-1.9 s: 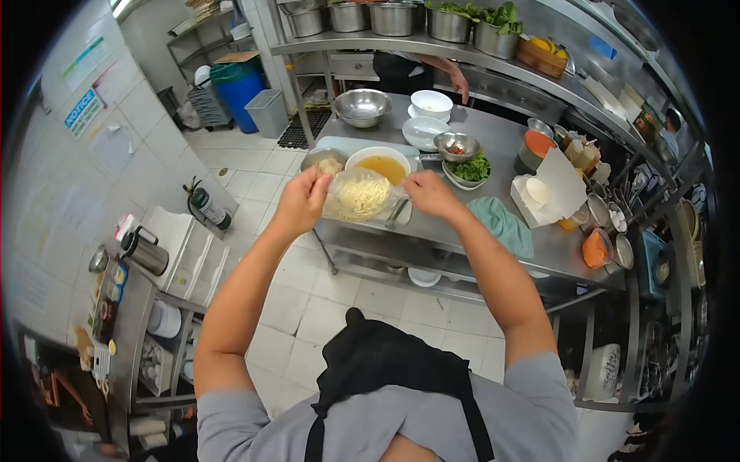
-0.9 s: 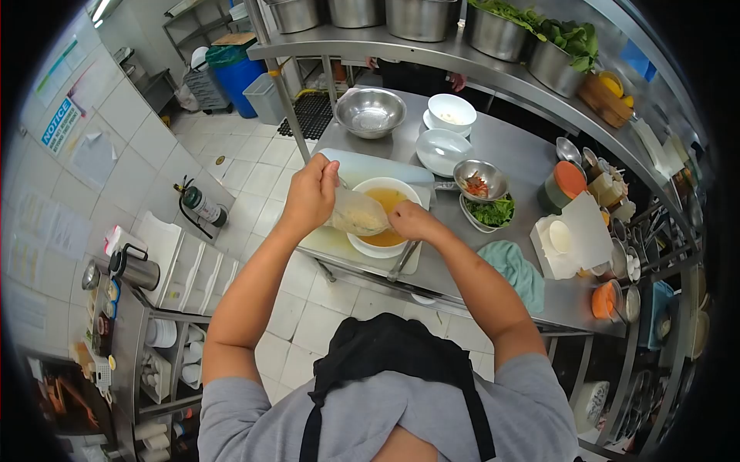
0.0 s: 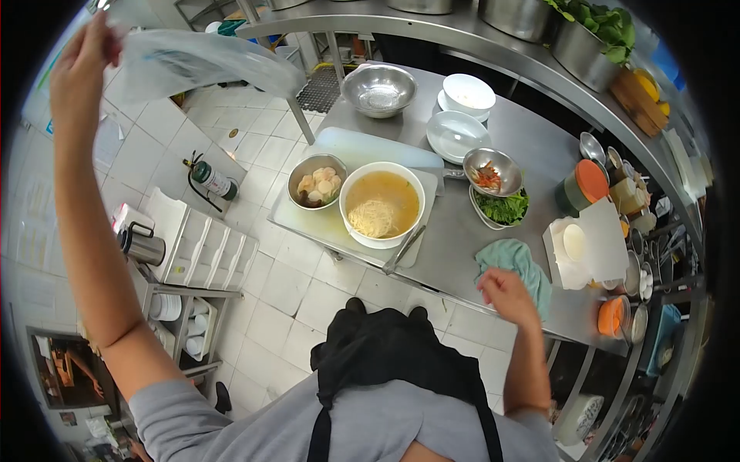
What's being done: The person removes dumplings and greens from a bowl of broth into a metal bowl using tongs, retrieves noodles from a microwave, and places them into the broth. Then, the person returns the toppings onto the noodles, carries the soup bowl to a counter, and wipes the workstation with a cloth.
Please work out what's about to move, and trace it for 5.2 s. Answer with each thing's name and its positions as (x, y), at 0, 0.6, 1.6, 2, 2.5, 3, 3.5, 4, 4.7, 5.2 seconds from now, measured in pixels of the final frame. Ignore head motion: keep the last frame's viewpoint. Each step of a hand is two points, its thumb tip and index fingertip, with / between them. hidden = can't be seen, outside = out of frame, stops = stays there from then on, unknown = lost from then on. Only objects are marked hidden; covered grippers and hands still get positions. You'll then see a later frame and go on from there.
clear plastic bag: (206, 64) (227, 131) hidden hidden hidden hidden hidden hidden hidden hidden
clump of yellow noodles: (372, 217) (372, 217) (372, 217) (372, 217) (363, 198) (344, 160) (360, 189) (369, 198) (362, 187) (368, 194)
metal tongs: (404, 248) (404, 248) (430, 255) (387, 205) (379, 181) (382, 140) (388, 191) (374, 191) (398, 182) (390, 203)
left hand: (104, 9)/(119, 25) (209, 106)/(209, 118) (265, 270)/(262, 274) (276, 254)/(277, 258) (279, 267)/(280, 271) (277, 256)/(279, 259) (279, 263)/(280, 267) (276, 268)/(278, 272) (276, 261)/(277, 265) (256, 204)/(260, 208)
right hand: (485, 279)/(482, 288) (403, 268)/(420, 262) (432, 268)/(437, 269) (394, 211)/(410, 219) (395, 184)/(403, 188) (405, 140)/(415, 145) (400, 196)/(415, 199) (386, 191)/(396, 197) (411, 189)/(424, 192) (401, 210)/(412, 216)

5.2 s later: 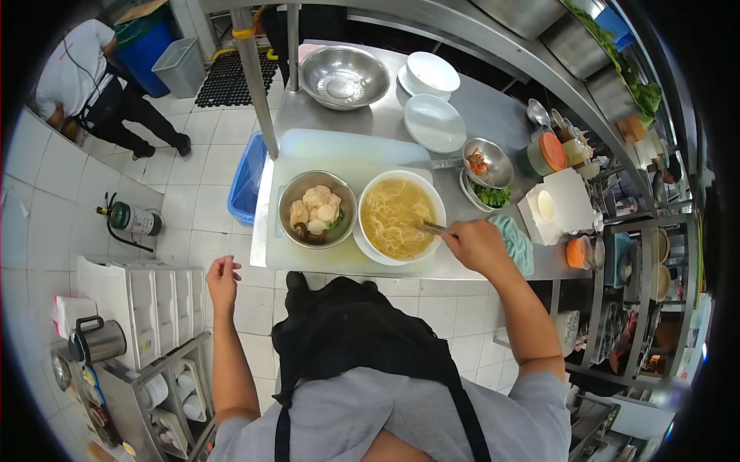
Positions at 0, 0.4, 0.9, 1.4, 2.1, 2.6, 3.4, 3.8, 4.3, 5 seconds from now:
clump of yellow noodles: (397, 219) (417, 227) stops
metal tongs: (434, 229) (442, 232) (432, 252) (454, 232) (441, 218) (424, 223) (412, 213) (453, 201) (436, 223) (430, 223)
small steel bowl: (317, 209) (317, 209) (316, 209) (308, 199) (414, 204) (425, 201) (421, 182) (436, 157) (391, 146) (308, 191)
pile of dumplings and mushrooms: (314, 210) (314, 210) (314, 210) (303, 201) (400, 197) (391, 217) (388, 237) stops
cooked leafy greens: (336, 219) (336, 219) (337, 222) (330, 215) hidden hidden (392, 207) (425, 190) (411, 226) (410, 219)
left hand: (229, 254)/(234, 256) (275, 216)/(278, 216) (287, 209)/(287, 207) (273, 201)/(273, 204) (386, 186)/(388, 170) (388, 194)/(409, 170) (389, 164)/(400, 146) (399, 140)/(409, 118) (356, 142)/(352, 125) (278, 201)/(279, 202)
right hand: (447, 235)/(456, 237) (451, 246)/(458, 245) (440, 265)/(450, 254) (460, 247)/(468, 238) (454, 232)/(464, 221) (445, 243)/(453, 237) (427, 228)/(430, 221) (475, 220)/(473, 210) (452, 235)/(452, 229) (443, 235)/(447, 226)

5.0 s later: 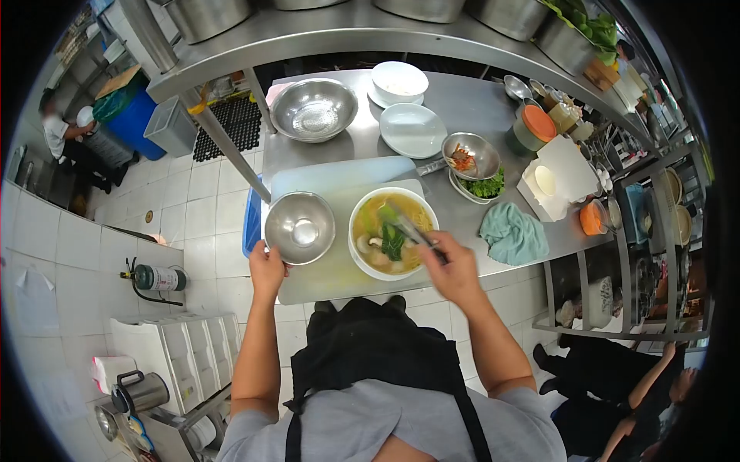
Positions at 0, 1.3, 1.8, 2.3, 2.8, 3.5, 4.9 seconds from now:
clump of yellow noodles: (399, 222) (411, 224) (421, 262) (347, 383) (236, 432) (172, 433) outside
metal tongs: (415, 233) (313, 247) stops
pile of dumplings and mushrooms: (383, 253) (388, 250) (404, 284) (339, 386) (245, 435) (184, 442) outside
cooked leafy greens: (391, 234) (399, 228) (405, 277) (324, 417) outside (171, 448) outside
large white bowl of yellow broth: (393, 233) (398, 228) (406, 275) (329, 407) (231, 451) (176, 442) outside
left hand: (275, 243)/(277, 243) (345, 242)/(341, 229) (358, 293)/(350, 272) (291, 416)/(280, 392) outside/(213, 455) outside (349, 453)/(352, 451)
right hand: (425, 243)/(429, 233) (423, 197)/(408, 195) (430, 231)/(414, 227) (348, 347)/(334, 336) (216, 412)/(213, 405) (145, 431)/(148, 431) (153, 449)/(158, 446)

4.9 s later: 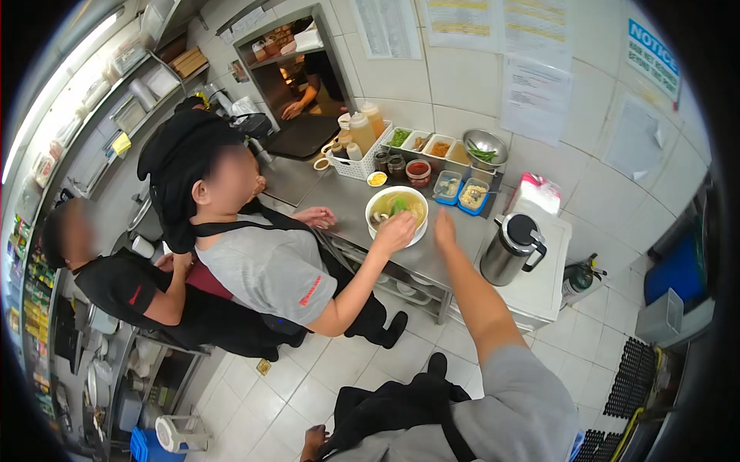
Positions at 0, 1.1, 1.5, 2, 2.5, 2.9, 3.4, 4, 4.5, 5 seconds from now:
metal tongs: outside outside outside outside (491, 362) (460, 194) hidden hidden hidden hidden
small steel bowl: outside outside outside outside (403, 387) (399, 347) (403, 348) (422, 334) (333, 448) outside
left hand: (325, 424)/(324, 423) (437, 448)/(437, 444) outside outside (385, 385)/(380, 389) (380, 355)/(378, 361) (389, 368)/(391, 373) (400, 347)/(402, 352) outside outside

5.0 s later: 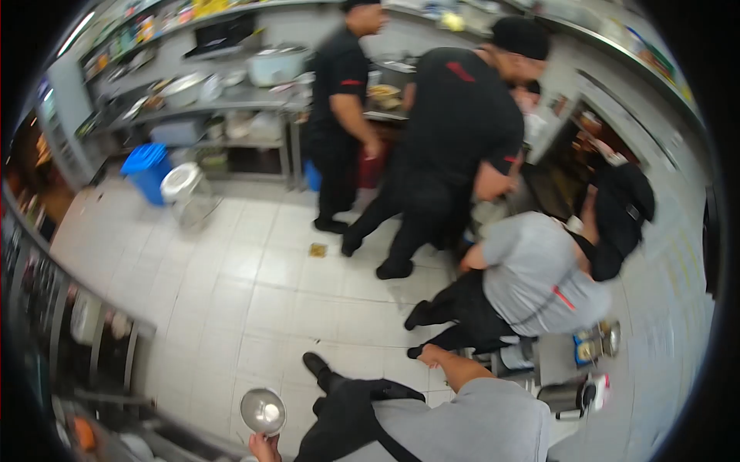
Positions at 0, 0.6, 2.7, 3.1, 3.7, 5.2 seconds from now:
small steel bowl: (262, 411) (177, 414) hidden hidden hidden hidden
left hand: (264, 429)/(261, 428) (188, 428)/(188, 426) (210, 375)/(218, 371) (195, 340)/(200, 345) (234, 391)/(245, 389) outside
right hand: (420, 356)/(424, 359) (283, 265)/(288, 266) (116, 334)/(120, 329) (138, 382)/(139, 380) outside outside

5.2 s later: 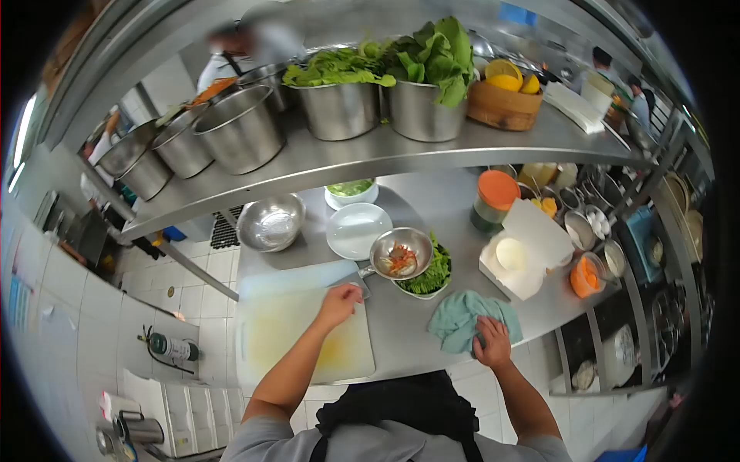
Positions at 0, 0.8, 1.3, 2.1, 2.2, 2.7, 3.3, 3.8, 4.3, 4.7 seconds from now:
white paper cup: (510, 254) (510, 254) (570, 289) (559, 292) stops
small white soup bowl: (350, 188) (350, 188) (350, 188) (350, 188) (350, 188) hidden hidden hidden hidden (352, 215)
white saucer plate: (351, 200) (351, 200) (351, 200) (351, 200) (351, 200) hidden hidden hidden hidden (365, 237)
left hand: (357, 287)/(358, 289) (418, 309)/(413, 304) (482, 289)/(481, 284) (520, 278)/(512, 273) (461, 231)/(456, 229) (329, 197)/(326, 193) (331, 195)/(329, 192) (336, 195)/(334, 192) (342, 184)/(340, 180) (311, 223)/(306, 224)
right hand: (477, 337)/(479, 324) (526, 279)/(531, 274) (567, 305)/(572, 300) (520, 325)/(519, 323) (509, 319)/(507, 318) (406, 195)/(406, 201) (404, 197)/(402, 206) (405, 190)/(402, 199) (394, 167)/(388, 177) (387, 197)/(384, 194)

